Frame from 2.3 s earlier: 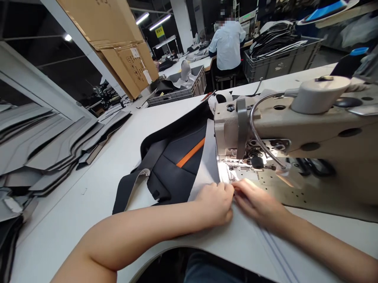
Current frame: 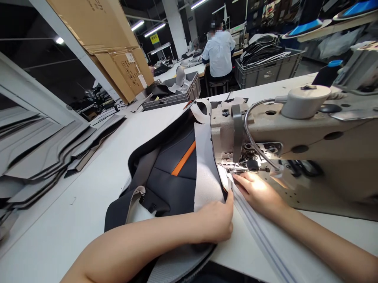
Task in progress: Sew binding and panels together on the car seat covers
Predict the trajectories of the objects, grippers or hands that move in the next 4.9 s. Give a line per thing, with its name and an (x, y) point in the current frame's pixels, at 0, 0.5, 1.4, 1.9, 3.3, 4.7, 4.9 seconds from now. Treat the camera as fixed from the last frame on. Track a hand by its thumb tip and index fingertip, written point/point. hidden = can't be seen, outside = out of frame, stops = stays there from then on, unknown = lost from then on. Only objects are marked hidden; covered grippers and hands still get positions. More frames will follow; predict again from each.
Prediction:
black and gray seat cover with orange stripe: (172, 185) (173, 182) (173, 186) (174, 180) (174, 184) (178, 168) (177, 170)
white striped binding strip: (260, 234) (255, 228) (256, 239) (252, 228) (249, 246) (237, 235) (237, 237)
left hand: (228, 224)/(230, 191) (230, 207)/(231, 182) (229, 224)/(229, 191) (229, 204)/(227, 180) (238, 240)/(239, 208) (218, 212)/(224, 203) (228, 214)/(230, 206)
right hand: (240, 183)/(233, 177) (237, 185)/(229, 180) (248, 191)/(242, 189) (237, 188)/(228, 180) unknown

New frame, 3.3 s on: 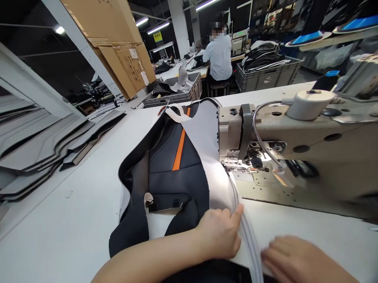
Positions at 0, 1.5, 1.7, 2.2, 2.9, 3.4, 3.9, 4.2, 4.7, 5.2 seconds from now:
black and gray seat cover with orange stripe: (176, 181) (180, 165) (180, 166) (181, 162) (180, 153) (176, 152) (176, 132) (172, 136) (167, 165) (164, 163)
white striped binding strip: (249, 240) (238, 229) (239, 230) (243, 221) (246, 206) (253, 213) (289, 217) (289, 217) (289, 217) (228, 212)
black-handled scissors: (301, 168) (301, 168) (301, 168) (301, 168) (301, 168) (301, 168) (301, 168) (298, 162) (289, 216) (231, 210)
left hand: (237, 235)/(239, 205) (220, 208)/(225, 200) (229, 210)/(230, 203) (232, 201)/(230, 186) (222, 182)/(226, 175) (219, 181)/(226, 175) (219, 174)/(226, 169) (211, 173)/(220, 169) (207, 210)/(215, 203) (210, 197)/(205, 193)

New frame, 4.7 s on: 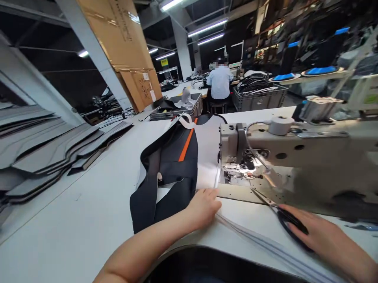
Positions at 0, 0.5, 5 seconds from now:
black and gray seat cover with orange stripe: (177, 169) (173, 168) (98, 184)
white striped binding strip: (260, 242) (239, 213) hidden
black-handled scissors: (282, 214) (233, 208) hidden
left hand: (212, 209)/(219, 204) (215, 196)/(210, 193) unknown
right hand: (287, 221)/(278, 206) (238, 219)/(232, 203) (225, 206)/(220, 210)

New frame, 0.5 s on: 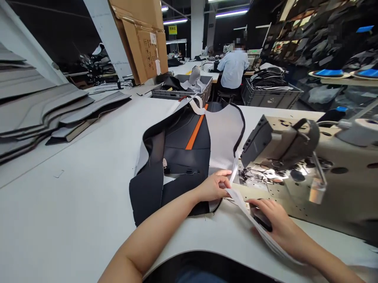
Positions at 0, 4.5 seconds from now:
black and gray seat cover with orange stripe: (186, 157) (86, 166)
right hand: (254, 224)/(247, 205) (243, 209)/(235, 212)

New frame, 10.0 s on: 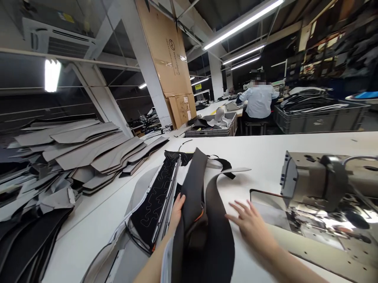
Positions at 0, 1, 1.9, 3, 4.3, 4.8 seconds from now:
black and gray seat cover with orange stripe: (180, 216) (202, 220) (199, 214) (221, 227) (220, 235) (219, 235)
right hand: (236, 226)/(221, 219) outside (260, 273)/(252, 263) outside outside outside

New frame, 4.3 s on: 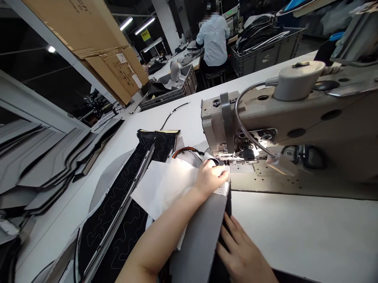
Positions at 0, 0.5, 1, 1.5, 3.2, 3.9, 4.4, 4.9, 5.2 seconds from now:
black and gray seat cover with orange stripe: (157, 212) (155, 213) (156, 209) (159, 203) (157, 194) (153, 208) (159, 196) (170, 196) (170, 190)
left hand: (223, 170)/(224, 171) (231, 208)/(225, 180) (220, 208)/(224, 180) (226, 199)/(225, 170) (146, 210)/(154, 200) (170, 207)/(178, 192) (206, 217)/(218, 189) (219, 217)/(223, 187) (223, 197)/(228, 174)
right hand: (216, 249)/(209, 236) (202, 274)/(200, 264) (206, 271)/(204, 261) (217, 256)/(207, 247) unknown

